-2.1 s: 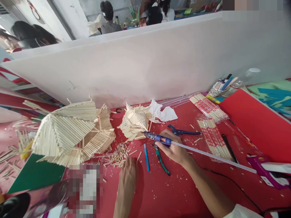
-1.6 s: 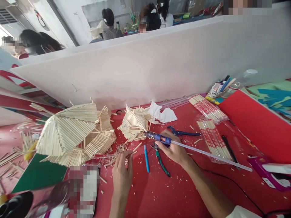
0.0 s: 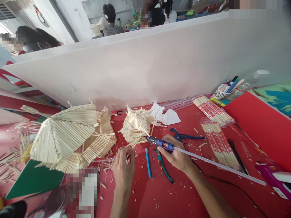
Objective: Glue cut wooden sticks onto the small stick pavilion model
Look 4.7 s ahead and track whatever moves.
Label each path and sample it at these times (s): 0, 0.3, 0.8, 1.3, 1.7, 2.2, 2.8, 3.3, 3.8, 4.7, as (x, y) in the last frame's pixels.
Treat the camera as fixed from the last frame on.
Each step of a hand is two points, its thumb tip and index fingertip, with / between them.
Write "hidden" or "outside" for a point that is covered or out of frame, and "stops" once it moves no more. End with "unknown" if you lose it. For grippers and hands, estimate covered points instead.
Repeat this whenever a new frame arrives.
blue hot glue gun: (164, 144) (164, 144) (164, 145) (170, 142) (178, 141) (185, 140) (177, 132) stops
light blue marker pen: (148, 163) (148, 163) (148, 163) (148, 163) (148, 163) (148, 163) (148, 163) (148, 163) (145, 156) (140, 163)
small marker cap: (146, 150) (146, 150) (146, 150) (146, 150) (146, 150) (146, 150) (146, 150) (146, 150) (143, 153) (136, 161)
left hand: (131, 150)/(131, 151) (131, 150)/(130, 151) (131, 150)/(130, 151) (131, 149)/(129, 149) (131, 151)/(129, 150) (130, 152)/(131, 153) (129, 151)/(130, 150) (130, 152)/(130, 149) (127, 157)/(125, 152) (130, 154)/(129, 151)
right hand: (159, 146)/(162, 148) (159, 146)/(163, 149) (158, 146)/(162, 150) (165, 145)/(165, 147) (174, 146)/(176, 151) (181, 148)/(183, 148) (181, 139)/(184, 140) (176, 141)/(177, 140) (150, 166)/(141, 156) (140, 163)/(141, 161)

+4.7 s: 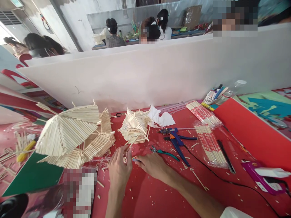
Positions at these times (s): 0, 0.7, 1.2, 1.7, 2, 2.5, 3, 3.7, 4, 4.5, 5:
light blue marker pen: (137, 161) (145, 154) (148, 143) (145, 144) (145, 145) (145, 145) (147, 145) (149, 147) (155, 157) (146, 164) (146, 165)
right hand: (137, 162)/(138, 160) (149, 157)/(146, 164) (142, 145)/(138, 144) (141, 145)/(138, 144) (140, 145)/(137, 144) (140, 145)/(138, 144) (142, 146)/(139, 145) (145, 147)/(141, 147) (151, 158)/(145, 157) (148, 176)/(145, 164) (156, 172)/(158, 152)

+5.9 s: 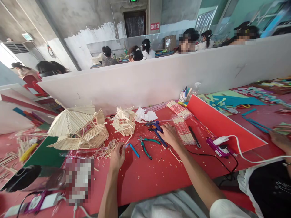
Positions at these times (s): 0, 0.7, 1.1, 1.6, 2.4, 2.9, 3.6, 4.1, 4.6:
short wooden stick: (128, 140) (128, 141) (129, 141) (130, 141) (132, 142) (133, 143) (132, 142) (130, 140) (134, 142)
dark blue cutting pliers: (158, 132) (157, 133) (156, 132) (156, 130) (159, 129) (159, 124) (156, 124) (149, 138) (142, 144)
left hand: (124, 146)/(125, 146) (124, 146)/(125, 147) (125, 147)/(125, 147) (126, 147)/(127, 148) (128, 148)/(129, 148) (128, 148)/(129, 149) (128, 148)/(129, 149) (126, 147)/(127, 148) (130, 149)/(131, 149)
right hand: (159, 131)/(161, 129) (158, 125)/(157, 124) (157, 125)/(158, 123) (153, 135)/(157, 126) (158, 125)/(155, 123) (161, 123)/(156, 123) (155, 127)/(153, 127) (151, 144)/(148, 139) (143, 150)/(144, 146)

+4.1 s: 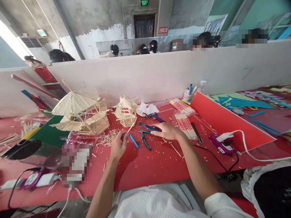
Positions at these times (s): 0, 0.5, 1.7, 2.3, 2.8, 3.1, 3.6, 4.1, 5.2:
short wooden stick: (130, 128) (134, 130) (134, 134) (132, 131) hidden hidden hidden hidden (120, 134)
dark blue cutting pliers: (150, 128) (142, 134) (139, 137) (137, 136) (135, 134) (135, 135) (135, 135) (134, 132) (143, 129)
left hand: (126, 134)/(127, 136) (130, 136)/(131, 138) (134, 142)/(136, 136) (131, 140)/(134, 134) (130, 138)/(134, 134) (131, 139)/(134, 133) (130, 139)/(134, 133) (128, 137)/(131, 131) (121, 139)/(126, 132)
right hand: (151, 132)/(149, 129) (142, 138)/(144, 136) (142, 142)/(145, 141) (139, 140)/(145, 137) (138, 138)/(143, 134) (138, 138)/(144, 134) (138, 138)/(142, 134) (136, 136)/(142, 131) (143, 131)/(151, 128)

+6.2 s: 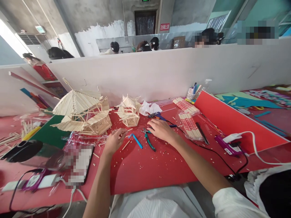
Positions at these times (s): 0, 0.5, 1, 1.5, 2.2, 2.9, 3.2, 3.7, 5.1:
blue hot glue gun: (156, 114) (156, 114) (156, 114) (157, 115) (166, 104) (166, 100) (163, 102) (169, 100) (165, 107)
short wooden stick: (127, 131) (129, 131) (129, 128) (130, 129) (132, 131) (131, 130) (133, 130) (134, 130) (135, 133)
left hand: (125, 133)/(127, 133) (128, 134)/(130, 134) (125, 131)/(127, 132) (125, 132)/(128, 131) (125, 133)/(129, 133) (125, 132)/(130, 130) (127, 132)/(132, 130) (127, 132)/(133, 130) (129, 134)/(134, 133)
right hand: (148, 128)/(148, 126) (136, 126)/(134, 128) (147, 122)/(149, 124) (159, 118)/(163, 119) (167, 108)/(168, 109) (162, 106)/(162, 105) (161, 108)/(157, 104) (163, 105)/(163, 103) (163, 113)/(166, 114)

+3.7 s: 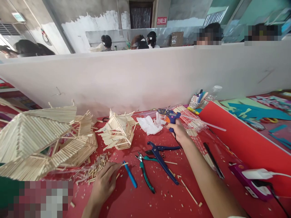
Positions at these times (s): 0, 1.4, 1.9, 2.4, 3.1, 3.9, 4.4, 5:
blue hot glue gun: (171, 115) (166, 126) (164, 126) (165, 124) (165, 125) (166, 126) (160, 132) (158, 131)
right hand: (164, 123)/(163, 118) (164, 137)/(167, 137) (161, 136)/(169, 134) (164, 133)/(169, 132) (164, 135)/(168, 135) (166, 135)/(169, 135) (164, 140)/(166, 140) (161, 138)/(164, 140)

